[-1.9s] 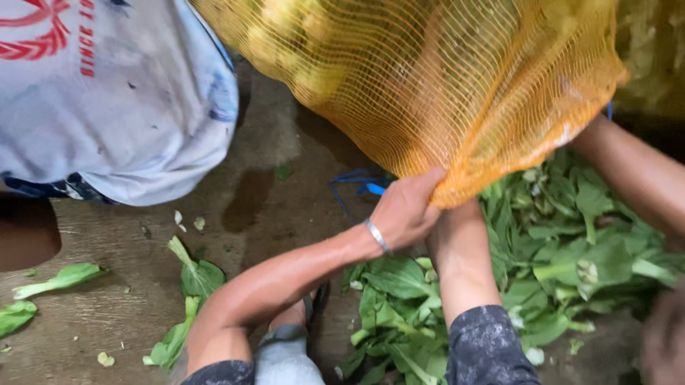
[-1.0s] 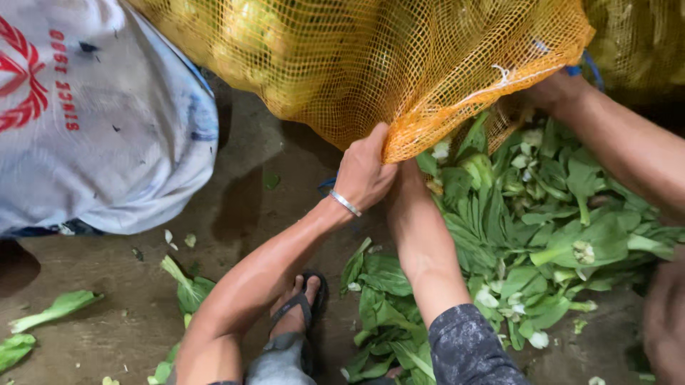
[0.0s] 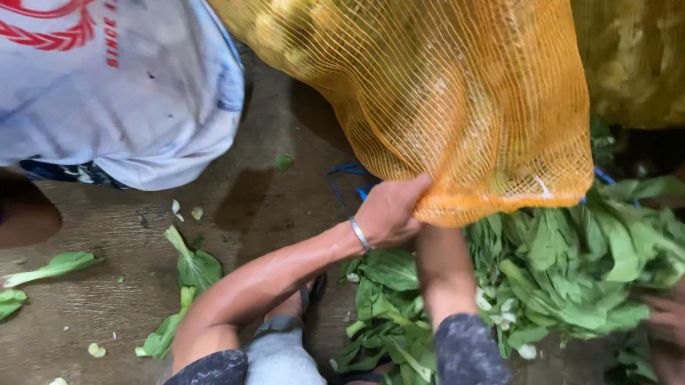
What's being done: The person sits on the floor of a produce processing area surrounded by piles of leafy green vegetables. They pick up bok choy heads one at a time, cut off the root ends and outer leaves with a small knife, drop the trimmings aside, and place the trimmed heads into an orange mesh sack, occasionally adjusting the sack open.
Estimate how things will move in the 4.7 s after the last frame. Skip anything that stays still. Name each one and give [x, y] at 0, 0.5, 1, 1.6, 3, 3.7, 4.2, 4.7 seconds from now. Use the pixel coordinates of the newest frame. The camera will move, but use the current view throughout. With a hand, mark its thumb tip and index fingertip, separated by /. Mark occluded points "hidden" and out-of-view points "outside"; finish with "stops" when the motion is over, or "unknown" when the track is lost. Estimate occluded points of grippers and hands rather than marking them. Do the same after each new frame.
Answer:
orange mesh sack: [449, 96] [421, 36] [424, 44] [418, 62] [408, 79] [380, 93] [312, 71] [340, 133]
left hand: [427, 206]/[428, 185] [402, 173]/[389, 158] [387, 171]/[377, 158] [380, 170]/[371, 157] [377, 156]/[369, 151] [404, 139]/[409, 102] [375, 78]/[360, 53] [419, 186]/[436, 173]
right hand: [431, 126]/[430, 122] [438, 130]/[436, 126] [425, 136]/[423, 132] [418, 136]/[417, 131] [450, 144]/[445, 143] [468, 150]/[483, 130] [501, 144]/[509, 132] outside/[475, 384]

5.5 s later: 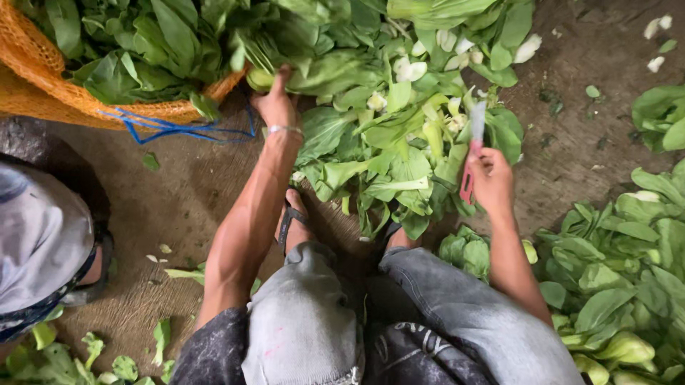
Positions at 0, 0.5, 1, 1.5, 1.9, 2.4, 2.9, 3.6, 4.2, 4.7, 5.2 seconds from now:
red-handled knife: [473, 150] [456, 168] [423, 205] [414, 203] [415, 196] [417, 200] [419, 185] [432, 187] [443, 172] [485, 112] [419, 194]
bok choy head: [280, 62] [402, 163] [388, 163] [388, 169] [387, 169] [385, 178] [380, 183] [377, 192] [378, 183] [359, 205] [365, 163]
left hand: [280, 61]/[267, 62] [396, 204]/[395, 126] [391, 205]/[389, 130] [397, 198]/[393, 142] [392, 207]/[387, 143] [391, 212]/[387, 153] [387, 214]/[383, 159] [380, 225]/[378, 157] [381, 210]/[385, 156] [345, 186]/[385, 174] [383, 193]/[364, 132]
right hand: [469, 157]/[477, 153] [526, 149]/[519, 134] [427, 213]/[441, 183] [412, 212]/[438, 194] [411, 208]/[439, 187] [413, 209]/[434, 194] [419, 192]/[434, 185] [419, 189]/[419, 168] [418, 186]/[431, 168] [457, 132]/[482, 131] [423, 201]/[439, 189]

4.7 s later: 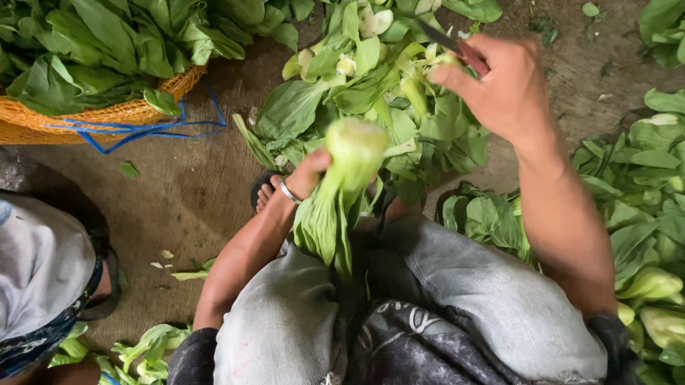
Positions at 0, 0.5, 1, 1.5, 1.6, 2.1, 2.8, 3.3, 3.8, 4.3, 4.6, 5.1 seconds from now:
red-handled knife: [458, 47] [395, 153] [380, 164] [379, 164] [379, 163] [420, 102] [382, 165] [403, 111] [373, 165] [431, 87] [383, 130] [405, 127]
bok choy head: [342, 176] [337, 130] [354, 135] [354, 144] [354, 144] [364, 172] [356, 144] [364, 179] [352, 145] [358, 152] [379, 173] [375, 186]
left hand: [323, 158]/[367, 140] [362, 159]/[331, 96] [372, 167]/[342, 105] [371, 175]/[343, 118] [371, 176]/[341, 121] [374, 180]/[357, 141] [372, 173]/[343, 126] [368, 175]/[359, 148] [359, 155]/[334, 126] [369, 159]/[343, 127] [384, 197]/[368, 146] [387, 197]/[379, 140]
right hand: [433, 78]/[461, 72] [401, 160]/[419, 144] [379, 172]/[406, 150] [377, 175]/[404, 154] [378, 175]/[405, 154] [419, 109]/[434, 105] [382, 175]/[401, 159] [415, 119]/[431, 125] [375, 176]/[391, 162] [436, 94]/[437, 103] [377, 158]/[390, 124] [388, 153]/[390, 139]

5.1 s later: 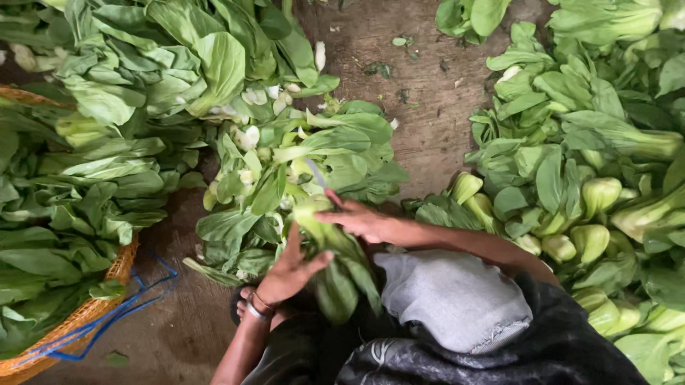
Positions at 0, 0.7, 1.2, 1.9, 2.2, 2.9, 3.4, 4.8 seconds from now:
red-handled knife: [325, 189] [489, 43] [395, 100] [374, 122] [338, 129] [324, 127] [297, 206] [294, 192]
large bok choy head: hidden hidden hidden [106, 123] [119, 191] [323, 206] [271, 228] [307, 264]
left hand: [329, 256]/[304, 214] [315, 248]/[301, 222] [49, 221]/[14, 219] [93, 148]/[80, 133] [25, 244]/[22, 223] [281, 306]/[281, 240] [292, 238]/[237, 205] [265, 228]/[255, 215]
right hand: [321, 218]/[322, 204] outside/[479, 8] [381, 96]/[374, 99] [362, 130]/[355, 128] [330, 143]/[320, 139] [353, 172]/[316, 140] [294, 244]/[281, 192] [328, 252]/[283, 217]

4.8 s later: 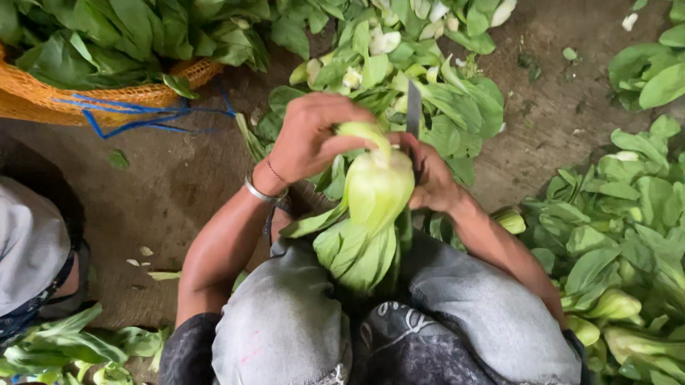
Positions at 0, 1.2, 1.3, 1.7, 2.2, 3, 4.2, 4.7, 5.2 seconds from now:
red-handled knife: [413, 130] [426, 137] [421, 164] [392, 171] [388, 177] [422, 146] [480, 109] [467, 114] [471, 119]
large bok choy head: [375, 203] [371, 144] [370, 141] [368, 143] [364, 156] [387, 192] hidden hidden hidden
loose bok choy leaf: [353, 134] [308, 100] stops
left hand: [376, 146]/[370, 127] [392, 184]/[359, 113] [387, 172]/[346, 110] [377, 174]/[341, 118] [374, 182]/[346, 134] [383, 202]/[378, 147] [252, 26]/outside outside outside
right hand: [410, 208]/[376, 146] [413, 152]/[420, 126] [417, 178]/[423, 148] [384, 178]/[414, 168] [381, 183]/[413, 175] [410, 157]/[397, 153] [466, 97]/[461, 90] [452, 106]/[449, 99] [456, 109]/[452, 99]

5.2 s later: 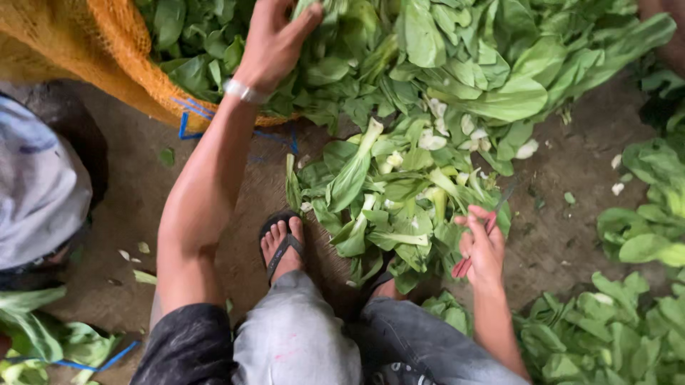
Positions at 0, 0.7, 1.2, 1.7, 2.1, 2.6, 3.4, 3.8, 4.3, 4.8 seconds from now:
red-handled knife: [485, 230] [475, 228] [453, 241] [430, 248] [421, 253] [567, 322] outside [485, 286] [499, 247] [493, 248]
small bok choy head: [326, 27] [444, 224] [403, 210] [406, 221] [399, 228] [405, 232] hidden hidden hidden hidden
bok choy head: hidden hidden hidden hidden hidden hidden hidden hidden [256, 34] [332, 57]
left hand: [322, 19]/[322, 14] [402, 246]/[419, 172] [415, 244]/[417, 201] [405, 236]/[405, 198] [394, 233]/[397, 204] [404, 249]/[401, 212] [353, 187]/[358, 169] [280, 95]/[269, 41] [260, 60]/[258, 48] [293, 46]/[271, 26]
right hand: [474, 218]/[472, 208] [421, 246]/[474, 218] [445, 251]/[457, 230] [423, 257]/[442, 245] [414, 263]/[433, 251] [426, 254]/[442, 224] outside [488, 235]/[497, 223] [485, 229]/[488, 222] [477, 229]/[480, 218]

